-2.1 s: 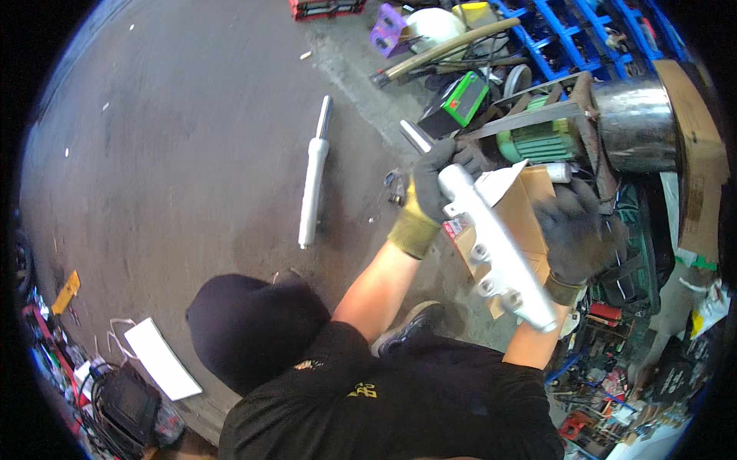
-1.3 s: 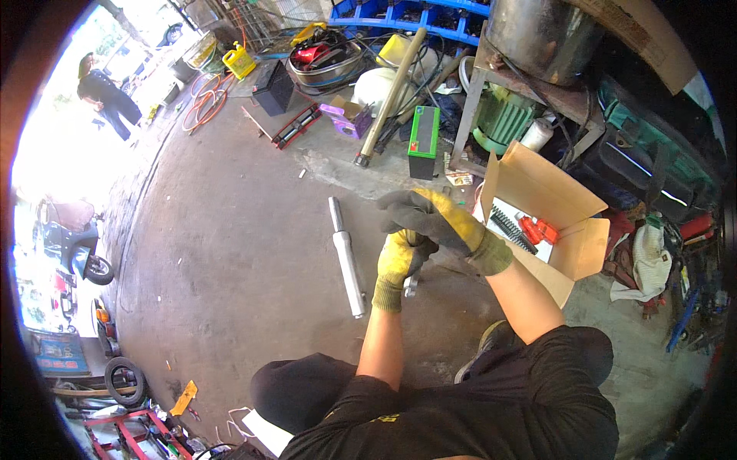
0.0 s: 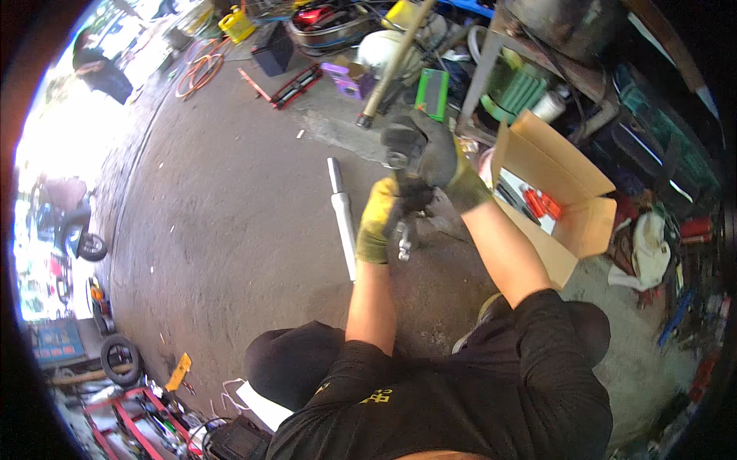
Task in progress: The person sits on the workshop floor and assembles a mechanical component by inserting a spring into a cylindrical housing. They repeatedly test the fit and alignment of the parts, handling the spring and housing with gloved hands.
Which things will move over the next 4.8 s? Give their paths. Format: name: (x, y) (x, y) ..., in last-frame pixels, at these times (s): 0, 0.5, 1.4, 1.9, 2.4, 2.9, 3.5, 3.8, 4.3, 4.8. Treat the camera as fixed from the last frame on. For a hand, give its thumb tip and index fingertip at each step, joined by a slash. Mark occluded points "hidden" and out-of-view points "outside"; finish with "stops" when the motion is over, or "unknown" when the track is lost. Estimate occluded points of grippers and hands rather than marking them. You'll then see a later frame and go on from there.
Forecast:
silver fork leg with chrome tube: (402, 201) (383, 199) (388, 185) (391, 179) (386, 177) (447, 174) (442, 176) (440, 178) (430, 173) (441, 176)
small metal fork cap bolt: hidden (422, 200) (435, 167) (441, 158) (422, 200) (451, 135) hidden hidden hidden hidden
left hand: (417, 193)/(424, 187) (409, 193)/(410, 185) (406, 162)/(410, 171) (406, 156)/(404, 164) (399, 154)/(395, 166) (462, 171)/(447, 176) (461, 175)/(450, 179) (460, 181)/(453, 185) (448, 170)/(441, 179) (460, 179)/(450, 182)
right hand: (415, 145)/(401, 132) (424, 212)/(423, 207) (429, 179)/(423, 149) (438, 160)/(429, 152) (416, 186)/(415, 180) (457, 116)/(456, 127) (445, 143)/(434, 124) (439, 146)/(417, 142) (415, 141)/(416, 126) (449, 152)/(431, 139)

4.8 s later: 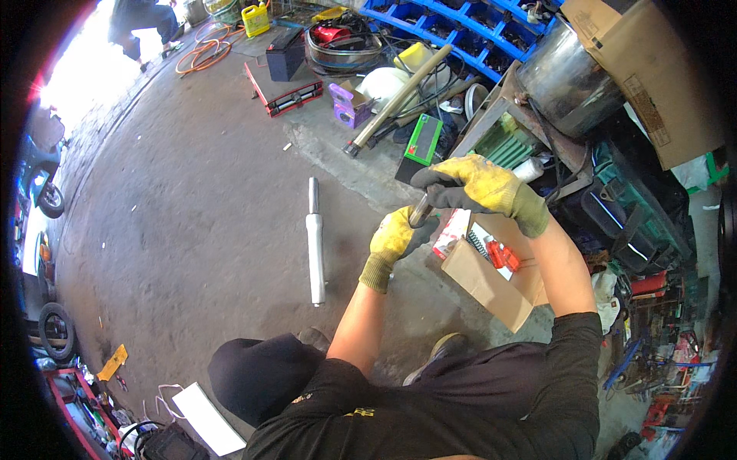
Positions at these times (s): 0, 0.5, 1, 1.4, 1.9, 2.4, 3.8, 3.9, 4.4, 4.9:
left hand: (434, 222)/(424, 224) (432, 218)/(423, 216) (433, 217)/(425, 212) (426, 214)/(416, 216) (426, 214)/(421, 217) (429, 222)/(421, 222) (430, 237)/(430, 234) (428, 236)/(429, 228) (439, 240)/(436, 233) (429, 224)/(428, 214)
right hand: (439, 197)/(424, 183) (427, 181)/(437, 170) (440, 180)/(436, 158) (433, 180)/(423, 157) (416, 183)/(410, 163) (427, 179)/(430, 168) (425, 207)/(418, 176) (432, 202)/(428, 168) (424, 214)/(425, 195) (435, 186)/(433, 175)

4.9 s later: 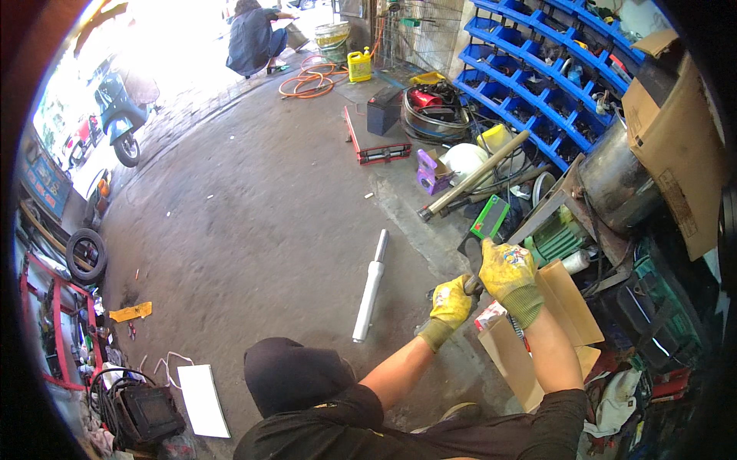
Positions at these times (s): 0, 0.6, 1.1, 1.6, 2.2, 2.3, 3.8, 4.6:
silver fork leg with chrome tube: (470, 286) (471, 286) (470, 280) (469, 279) (465, 278) (463, 280) (452, 298) (463, 275)
left hand: (477, 295)/(478, 286) (480, 292)/(478, 285) (473, 282)/(470, 276) (475, 284)/(472, 271) (471, 283)/(470, 271) (475, 285)/(473, 276) (470, 311)/(475, 306) (475, 287)/(477, 280)
right hand: (489, 261)/(490, 251) (488, 260)/(493, 255) (485, 259)/(491, 257) (483, 254)/(487, 255) (478, 250)/(482, 252) (476, 249)/(482, 252) (474, 278)/(474, 272) (474, 248)/(479, 249)

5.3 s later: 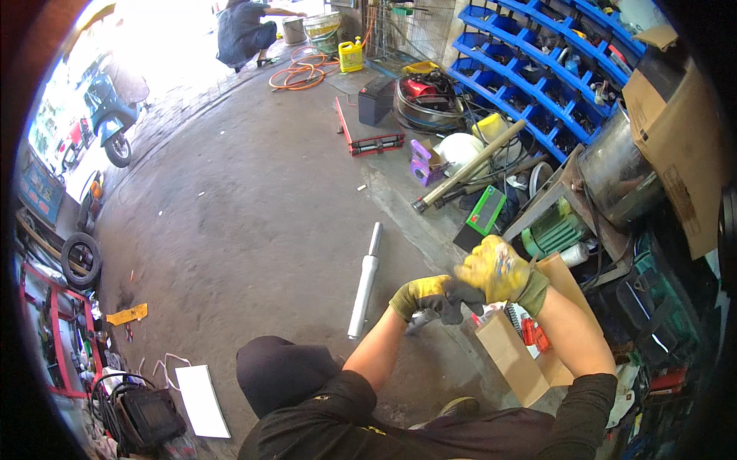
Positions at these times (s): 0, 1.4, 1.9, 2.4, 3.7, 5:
silver fork leg with chrome tube: (443, 305) (463, 268) (464, 268) (465, 269) (443, 306) (453, 271)
left hand: (451, 316)/(471, 309) (473, 279)/(472, 269) (473, 279)/(473, 271) (470, 276)/(470, 268) (462, 306)/(470, 304) (463, 276)/(456, 271)
right hand: (472, 283)/(468, 273) (475, 239)/(479, 242) (476, 240)/(483, 243) (477, 242)/(483, 245) (469, 281)/(464, 271) (465, 244)/(472, 248)

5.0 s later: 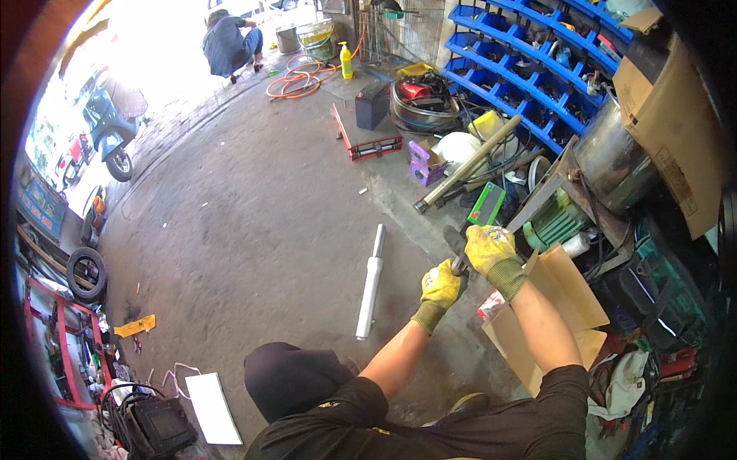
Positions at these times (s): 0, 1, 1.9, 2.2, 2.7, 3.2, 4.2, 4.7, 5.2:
silver fork leg with chrome tube: (457, 268) (466, 272) (466, 272) (446, 311) (443, 316) (438, 315) (448, 303) (450, 297) (452, 292)
left hand: (467, 272)/(459, 268) (469, 271)/(461, 264) (471, 277)/(464, 270) (456, 316)/(472, 306) (457, 314)/(469, 306) (461, 313)/(468, 307) (475, 294)/(477, 298) (473, 297)/(475, 294) (472, 293)/(470, 293)
right hand: (467, 240)/(474, 243) (479, 246)/(480, 243) (479, 252)/(482, 254) (470, 288)/(472, 276) (473, 292)/(475, 283) (470, 284)/(473, 278) (474, 267)/(478, 264) (481, 263)/(482, 260) (478, 263)/(482, 264)

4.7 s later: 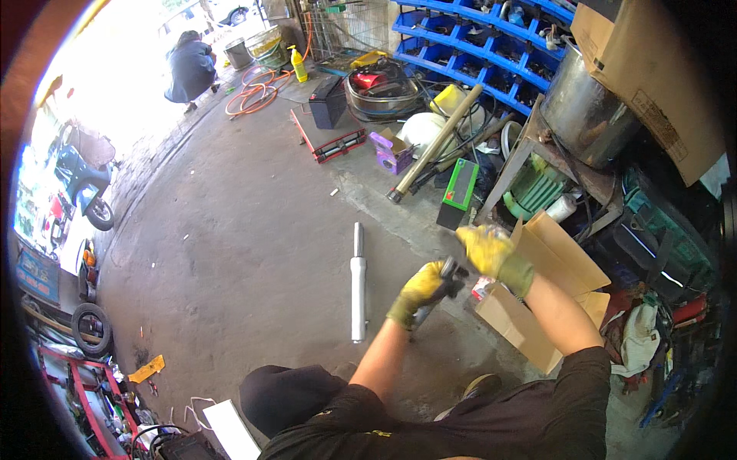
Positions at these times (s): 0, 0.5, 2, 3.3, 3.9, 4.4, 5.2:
silver fork leg with chrome tube: (438, 285) (440, 280) (436, 281) (426, 313) (429, 306) (428, 307) (425, 293)
left hand: (461, 281)/(463, 277) (460, 277)/(458, 277) (455, 277)/(457, 274) (447, 292)/(459, 295) (447, 299)/(459, 291) (449, 297)/(459, 286) (449, 276)/(457, 259)
right hand: (463, 245)/(463, 242) (459, 246)/(463, 247) (453, 243)/(461, 243) (447, 277)/(450, 267) (452, 264)/(458, 261) (441, 267)/(451, 262) (444, 262)/(447, 252)

